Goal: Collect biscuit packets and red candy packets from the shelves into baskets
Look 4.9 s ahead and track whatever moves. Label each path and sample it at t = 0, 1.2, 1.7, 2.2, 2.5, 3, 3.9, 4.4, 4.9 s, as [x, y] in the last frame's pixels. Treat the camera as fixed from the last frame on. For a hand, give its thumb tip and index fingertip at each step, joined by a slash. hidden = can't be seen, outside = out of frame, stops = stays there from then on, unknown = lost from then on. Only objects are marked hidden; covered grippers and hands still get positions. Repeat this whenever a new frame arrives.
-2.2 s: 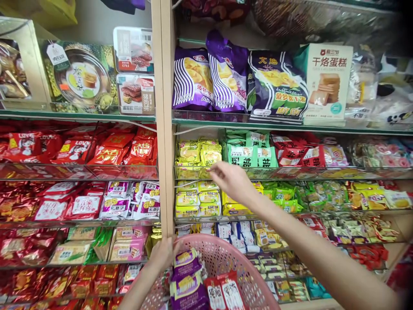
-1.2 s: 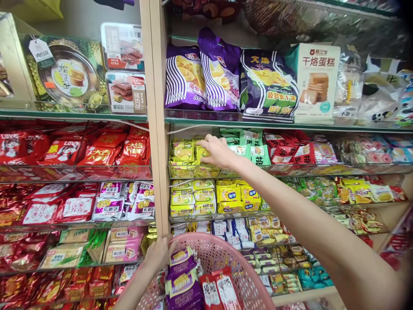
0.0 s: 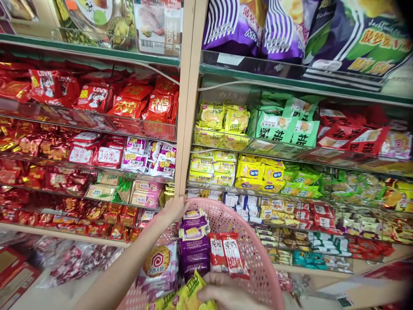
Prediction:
pink plastic basket: [203, 263] [208, 256] [209, 250] [204, 244] [210, 237] [210, 235] [207, 243] [207, 252] [205, 263]
yellow biscuit packet: [194, 294] hidden hidden hidden hidden hidden hidden hidden [163, 306]
yellow biscuit packet: [236, 120] [236, 120] [236, 120] [236, 120] [236, 120] [236, 120] [232, 117] [249, 112] [197, 271]

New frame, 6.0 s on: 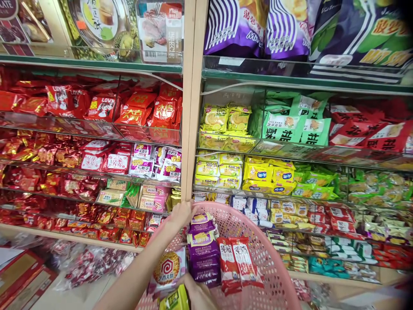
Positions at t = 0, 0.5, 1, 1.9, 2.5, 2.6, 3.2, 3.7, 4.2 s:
pink plastic basket: [216, 263] [216, 262] [218, 253] [219, 239] stops

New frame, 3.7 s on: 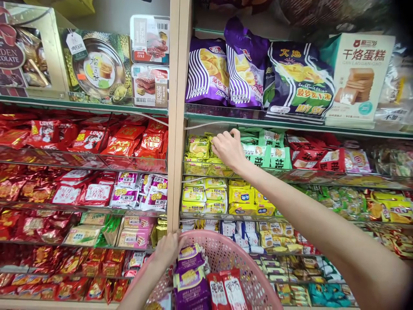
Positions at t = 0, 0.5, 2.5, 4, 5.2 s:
pink plastic basket: [210, 277] [210, 275] outside outside [227, 276]
yellow biscuit packet: [216, 146] [216, 146] [195, 268] outside hidden
left hand: [186, 236]/[179, 238] [185, 236]/[179, 236] [188, 238]/[181, 237] [189, 238]/[180, 235] [197, 241]/[192, 238]
right hand: [217, 142]/[215, 144] [212, 149]/[213, 151] [198, 270]/[198, 252] [193, 293]/[195, 278] unknown

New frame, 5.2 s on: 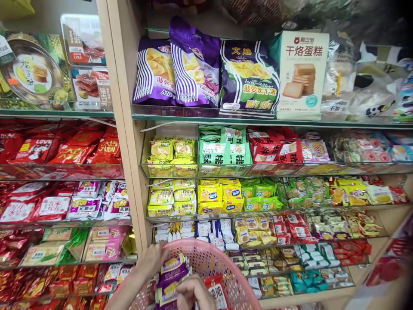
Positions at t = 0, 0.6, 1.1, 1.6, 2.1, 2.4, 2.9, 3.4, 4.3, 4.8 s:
pink plastic basket: [197, 280] [214, 284] [221, 304] [207, 306] [213, 309] [216, 308] [206, 300] [205, 288] [202, 287] [198, 302]
mint green biscuit packet: [239, 154] [239, 154] [239, 154] [239, 154] [239, 154] [239, 154] [239, 154] [239, 154] [236, 151] [222, 144]
left hand: [167, 247]/[164, 245] [180, 257]/[175, 253] [187, 262]/[180, 258] [172, 260]/[166, 259] [179, 252]/[173, 252] [185, 249]/[178, 248] [175, 253]/[168, 249] [169, 254]/[164, 253] [163, 259]/[158, 255] [163, 261]/[156, 260]

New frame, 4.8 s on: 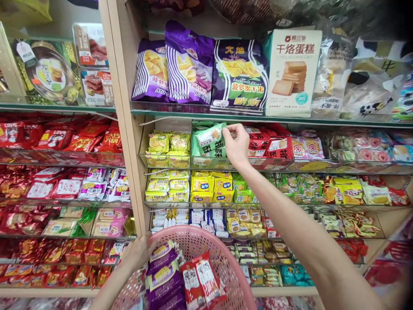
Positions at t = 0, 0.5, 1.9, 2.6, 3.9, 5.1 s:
pink plastic basket: [184, 274] outside outside outside [186, 267] [184, 285]
mint green biscuit packet: [210, 138] [201, 239] outside outside hidden outside
left hand: [156, 238]/[151, 238] [163, 240]/[154, 238] [166, 237]/[158, 236] [167, 235]/[159, 233] [161, 238]/[154, 235] [163, 236]/[155, 236]
right hand: [226, 128]/[226, 131] [217, 220]/[215, 220] outside outside [225, 149]/[224, 137] [227, 154]/[230, 149]

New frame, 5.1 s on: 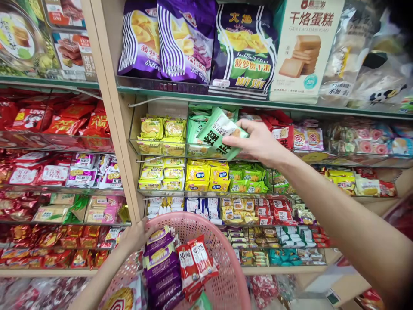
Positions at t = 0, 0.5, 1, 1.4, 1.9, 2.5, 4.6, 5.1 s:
pink plastic basket: [177, 269] outside outside outside outside [182, 262] hidden [177, 238]
mint green biscuit packet: [202, 302] outside hidden hidden hidden hidden hidden hidden
mint green biscuit packet: [221, 133] [203, 252] outside outside outside hidden hidden hidden
mint green biscuit packet: [225, 117] [225, 117] [225, 117] [225, 117] [225, 117] [225, 117] [218, 116] [205, 110]
right hand: [224, 140]/[228, 136] [207, 247]/[198, 244] outside outside outside/[201, 309] [217, 204]/[215, 204] [210, 123]/[205, 120] [212, 116]/[209, 116]

